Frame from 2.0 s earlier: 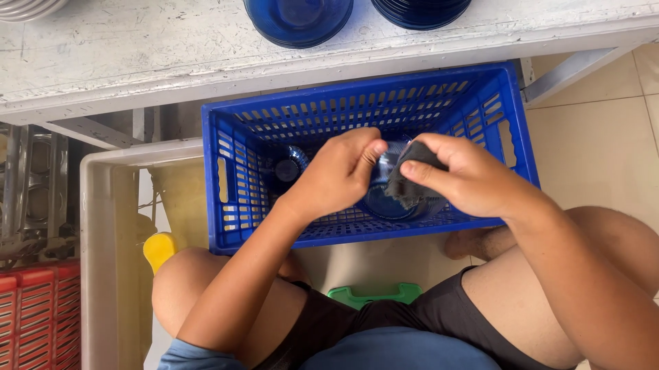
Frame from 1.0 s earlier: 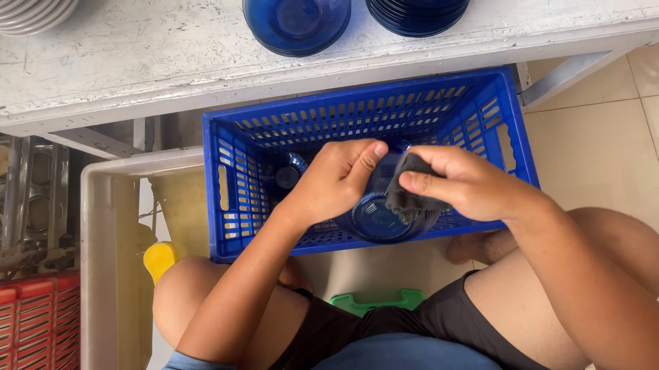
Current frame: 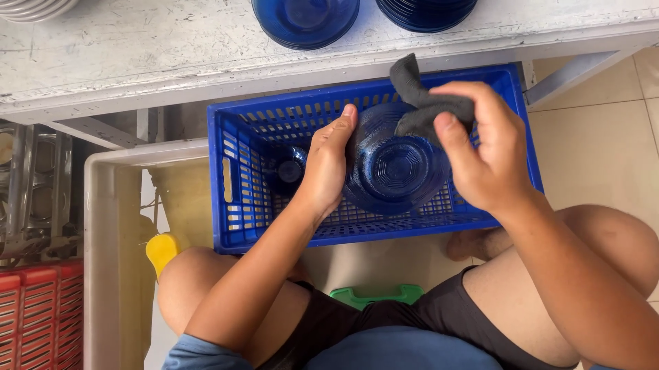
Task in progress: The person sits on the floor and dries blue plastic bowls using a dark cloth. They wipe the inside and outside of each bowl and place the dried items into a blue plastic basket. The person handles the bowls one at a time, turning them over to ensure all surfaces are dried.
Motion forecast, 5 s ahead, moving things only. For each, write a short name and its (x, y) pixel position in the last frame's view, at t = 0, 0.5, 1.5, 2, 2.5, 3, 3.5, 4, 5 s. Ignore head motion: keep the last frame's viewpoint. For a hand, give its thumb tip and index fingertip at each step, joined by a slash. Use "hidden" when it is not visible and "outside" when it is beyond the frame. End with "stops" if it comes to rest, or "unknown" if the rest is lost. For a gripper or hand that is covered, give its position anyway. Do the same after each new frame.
translucent blue bowl: (396, 159) (373, 161) (390, 149) (357, 129) (384, 137) (363, 155) (364, 138) (379, 176) (378, 171)
dark gray cloth: (427, 103) (386, 111) (356, 124) (382, 124) (341, 138) (366, 136) (402, 126) (428, 167) (426, 163)
left hand: (353, 104)/(381, 127) (354, 114)/(341, 149) (339, 120)/(341, 150) (300, 95)/(338, 93) (316, 115)/(343, 122) (339, 119)/(352, 142) (307, 101)/(346, 102) (354, 119)/(351, 170) (356, 109)/(351, 164)
right hand: (447, 109)/(438, 91) (380, 178)/(385, 103) (354, 166)/(348, 113) (387, 156)/(392, 92) (346, 183)/(340, 133) (367, 164)/(367, 106) (409, 123)/(412, 74) (413, 133)/(412, 156) (411, 130)/(411, 151)

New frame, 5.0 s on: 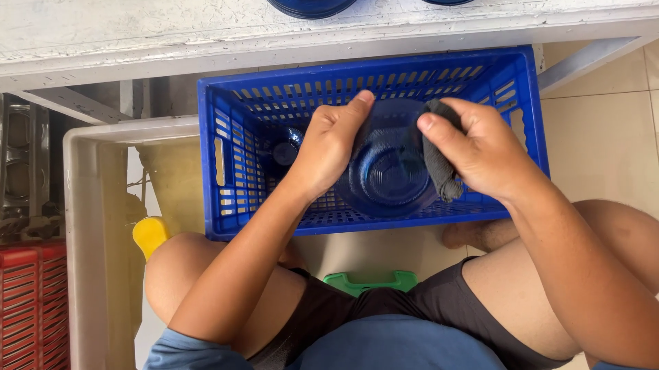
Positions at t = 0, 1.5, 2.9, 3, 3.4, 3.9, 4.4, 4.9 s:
translucent blue bowl: (389, 160) (390, 193) (397, 149) (392, 157) (390, 191) (393, 145) (389, 187) (393, 144)
dark gray cloth: (441, 152) (425, 180) (445, 151) (440, 162) (423, 187) (442, 150) (426, 184) (440, 148)
left hand: (368, 89)/(361, 151) (396, 125)/(388, 177) (371, 86)/(396, 125) (377, 89)/(393, 139) (404, 127)/(398, 172) (365, 78)/(388, 125) (392, 124)/(395, 166) (362, 83)/(384, 120)
right hand: (427, 116)/(425, 138) (402, 150)/(410, 169) (438, 113)/(432, 135) (428, 121)/(423, 147) (404, 161)/(406, 175) (434, 111)/(428, 131) (406, 157)/(407, 175) (437, 106)/(432, 133)

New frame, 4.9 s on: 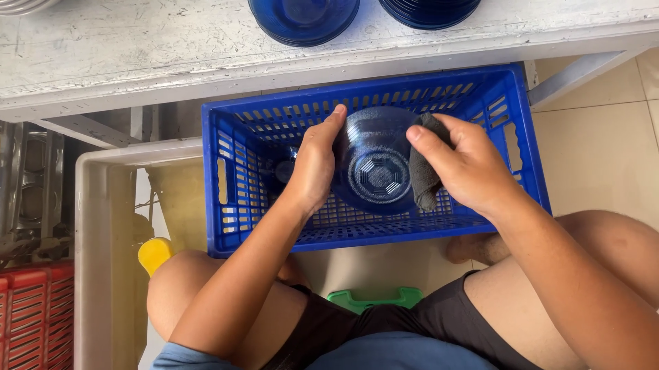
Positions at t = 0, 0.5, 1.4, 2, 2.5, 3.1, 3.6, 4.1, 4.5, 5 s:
translucent blue bowl: (379, 161) (381, 201) (380, 167) (383, 206) (385, 163) (356, 149) (343, 132) (362, 122) (362, 147) (347, 128)
dark gray cloth: (425, 164) (420, 195) (432, 173) (416, 192) (427, 122) (369, 140) (358, 131) (332, 144) (381, 122) (368, 129)
left hand: (346, 106)/(369, 139) (375, 140)/(381, 181) (347, 104)/(354, 151) (384, 129)/(383, 182) (359, 104)/(385, 129) (334, 116)/(353, 128) (297, 102)/(325, 100) (303, 110)/(330, 119) (334, 114)/(351, 137) (298, 99)/(319, 104)
right hand: (420, 125)/(417, 150) (395, 161)/(402, 187) (416, 130)/(411, 156) (387, 158)/(394, 185) (446, 100)/(435, 90) (365, 165)/(374, 101) (353, 182)/(362, 109) (334, 193)/(329, 142) (383, 147)/(388, 83) (373, 170)/(378, 99)

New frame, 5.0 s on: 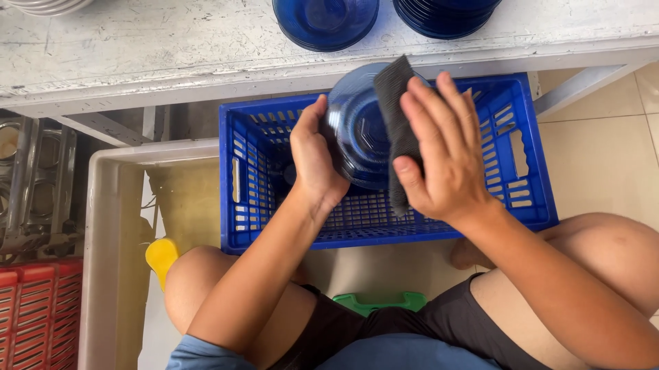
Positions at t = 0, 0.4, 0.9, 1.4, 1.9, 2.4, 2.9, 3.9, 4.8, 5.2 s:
translucent blue bowl: (371, 125) (388, 153) (389, 133) (401, 188) (404, 116) (376, 96) (394, 109) (367, 157) (343, 165) (343, 166)
dark gray cloth: (397, 123) (381, 133) (440, 125) (440, 174) (402, 141) (475, 92) (448, 152) (418, 179) (381, 182) (379, 182)
left hand: (324, 98)/(345, 102) (365, 123)/(387, 135) (340, 90)/(360, 108) (393, 128)/(387, 172) (377, 105)/(377, 110) (339, 126)/(345, 77) (364, 131)/(365, 83) (346, 146)/(338, 133) (326, 155)/(324, 156) (331, 163)/(324, 162)
right hand: (402, 162)/(406, 97) (380, 167)/(383, 116) (457, 117)/(452, 77) (428, 139)/(421, 159) (401, 159)/(407, 139) (488, 87)/(507, 63) (454, 105)/(436, 95) (402, 156)/(401, 153) (365, 169)/(370, 170) (366, 167)/(372, 168)

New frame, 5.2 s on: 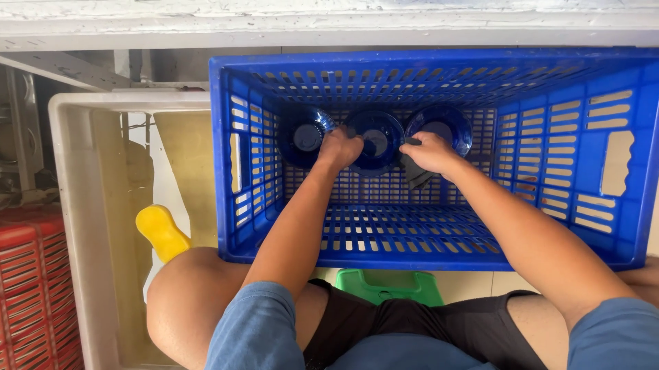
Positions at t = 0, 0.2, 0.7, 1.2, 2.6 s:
dark gray cloth: (416, 170) (413, 166) (420, 152) (393, 186) hidden
left hand: (358, 138)/(348, 131) (361, 137)/(345, 129) (363, 137)/(342, 127) (424, 123)/(387, 110) (423, 220)/(469, 192)
right hand: (403, 150)/(408, 147) (401, 148)/(408, 144) (409, 134)/(422, 131) (374, 167)/(373, 137) (429, 369)/(454, 311)

